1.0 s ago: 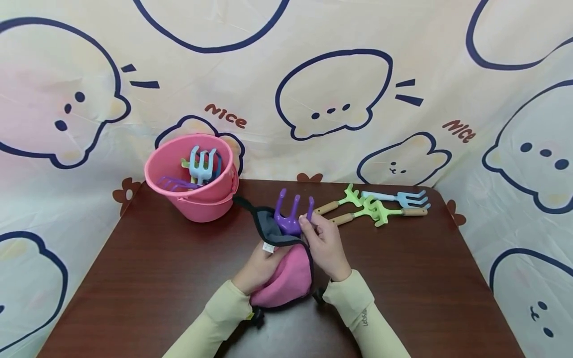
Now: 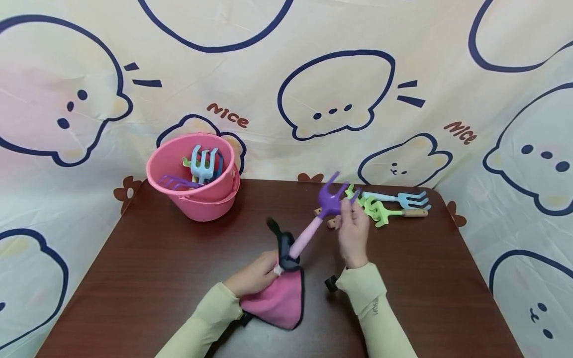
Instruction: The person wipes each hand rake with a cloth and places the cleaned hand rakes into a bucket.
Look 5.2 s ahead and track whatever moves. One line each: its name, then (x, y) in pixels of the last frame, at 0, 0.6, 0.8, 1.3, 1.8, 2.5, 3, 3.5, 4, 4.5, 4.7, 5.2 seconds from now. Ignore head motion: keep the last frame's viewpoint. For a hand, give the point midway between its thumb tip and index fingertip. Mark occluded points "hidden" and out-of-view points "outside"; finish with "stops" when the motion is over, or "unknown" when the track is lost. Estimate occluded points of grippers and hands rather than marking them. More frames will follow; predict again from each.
pink and grey cloth: (267, 273) (239, 266) (230, 263) (226, 263) (226, 263) (226, 263) (226, 263) (226, 264) (226, 265) (226, 260) (226, 258) (239, 244)
purple rake with pink handle: (321, 217) (335, 206) (311, 178) (223, 163) (225, 162) (210, 163) stops
green rake with wooden handle: (369, 208) (369, 208) (369, 208) (369, 208) (369, 208) (369, 208) (369, 208) (354, 217) (360, 219) (367, 207) (366, 204) (345, 191)
right hand: (339, 204) (349, 199) (323, 177) (229, 162) (219, 169) (212, 165) (262, 176) (336, 208) (342, 216) (356, 208) (352, 204) (335, 194)

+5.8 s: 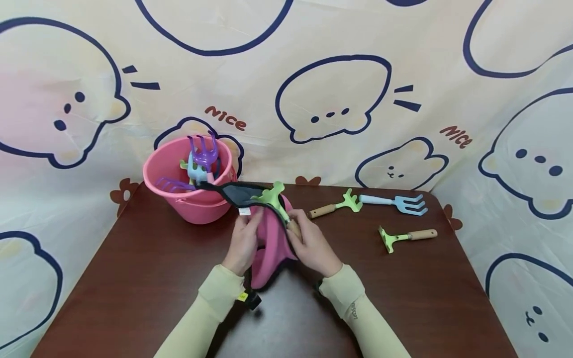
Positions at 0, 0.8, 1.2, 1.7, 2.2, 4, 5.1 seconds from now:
pink and grey cloth: (267, 237) (257, 241) (256, 243) (255, 246) (239, 230) (264, 241) (284, 262)
green rake with wooden handle: (285, 216) (281, 220) (280, 220) (271, 225) (275, 221) (265, 213) (298, 226)
left hand: (254, 200) (236, 214) unknown
right hand: (280, 223) (276, 229) (276, 229) (271, 234) (274, 232) (268, 237) (300, 224)

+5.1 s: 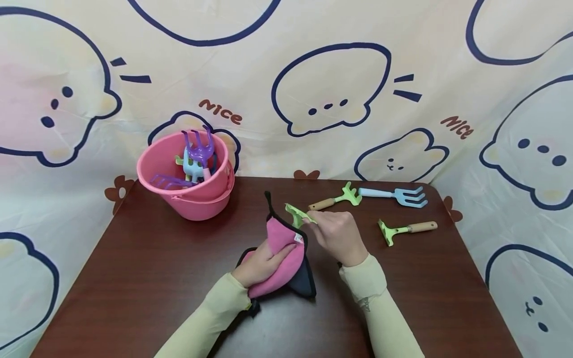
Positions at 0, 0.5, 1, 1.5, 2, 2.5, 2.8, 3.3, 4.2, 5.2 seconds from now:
pink and grey cloth: (283, 259) (273, 257) (275, 252) (278, 246) (271, 250) (267, 250) (272, 254) (271, 259) (252, 249) (227, 245)
green rake with wooden handle: (296, 223) (296, 223) (298, 221) (298, 214) (301, 216) (320, 203) (313, 194) (220, 153) (200, 178) (200, 178)
green rake with wooden handle: (407, 229) (407, 229) (407, 229) (407, 229) (407, 229) (407, 229) (407, 229) (407, 229) (407, 229) (396, 230)
right hand: (298, 220) (306, 215) (310, 210) (316, 204) (320, 205) (339, 198) (331, 192) (245, 152) (281, 172) (389, 233)

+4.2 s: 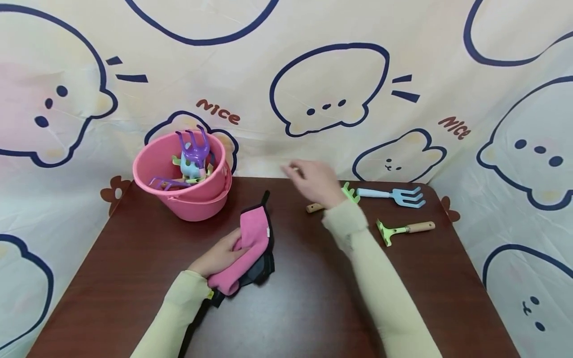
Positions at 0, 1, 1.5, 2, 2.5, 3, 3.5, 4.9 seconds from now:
pink and grey cloth: (250, 250) (225, 246) (258, 229) (265, 229) (264, 231) (264, 239) (264, 241) (269, 235)
green rake with wooden handle: (406, 230) (394, 231) (352, 201) (292, 218) (285, 218) (280, 212) hidden (290, 213)
left hand: (246, 239) (219, 227) (242, 198) (263, 212) (257, 214) (261, 212) (258, 212) (240, 200)
right hand: (279, 172) (387, 233) (342, 199) (279, 218) (280, 222) (276, 223) (272, 227) (281, 212)

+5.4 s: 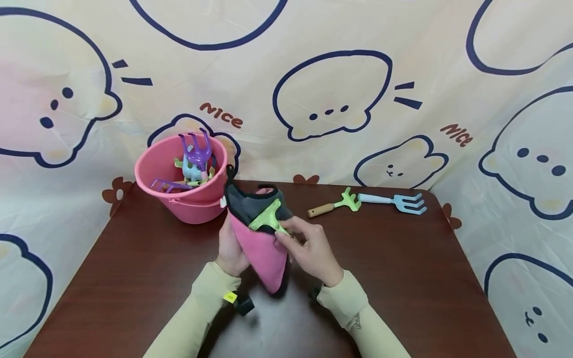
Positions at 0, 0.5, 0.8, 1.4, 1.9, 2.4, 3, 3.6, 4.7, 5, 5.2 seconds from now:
pink and grey cloth: (275, 242) (281, 245) (275, 247) (282, 260) (279, 269) (250, 281) (248, 281) (240, 278) stops
green rake with wooden handle: (280, 230) (285, 222) (271, 219) (293, 226) (311, 218) (322, 209) (309, 206) (230, 158) (187, 176) stops
right hand: (270, 231) (278, 227) (277, 229) (300, 220) (331, 201) (348, 195) (335, 200) (261, 161) (279, 169) (314, 195) (315, 206)

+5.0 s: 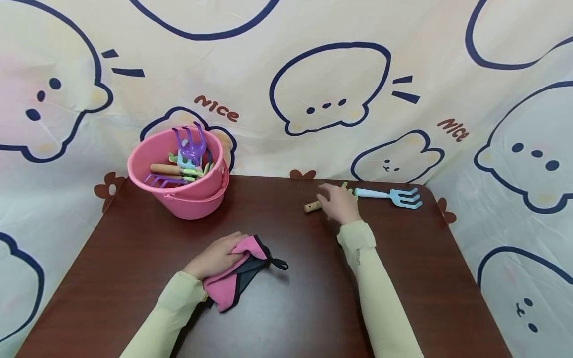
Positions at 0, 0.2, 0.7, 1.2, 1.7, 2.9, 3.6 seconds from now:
pink and grey cloth: (238, 271) (237, 272) (236, 267) (233, 249) (250, 246) (252, 251) (247, 249)
green rake with wooden handle: (329, 201) (332, 202) (343, 202) (317, 199) (283, 222) (274, 231) (281, 228)
left hand: (247, 249) (247, 249) (243, 235) (208, 209) (239, 214) (239, 223) (235, 203)
right hand: (311, 191) (312, 201) (326, 206) (312, 201) (274, 227) (271, 236) (278, 230)

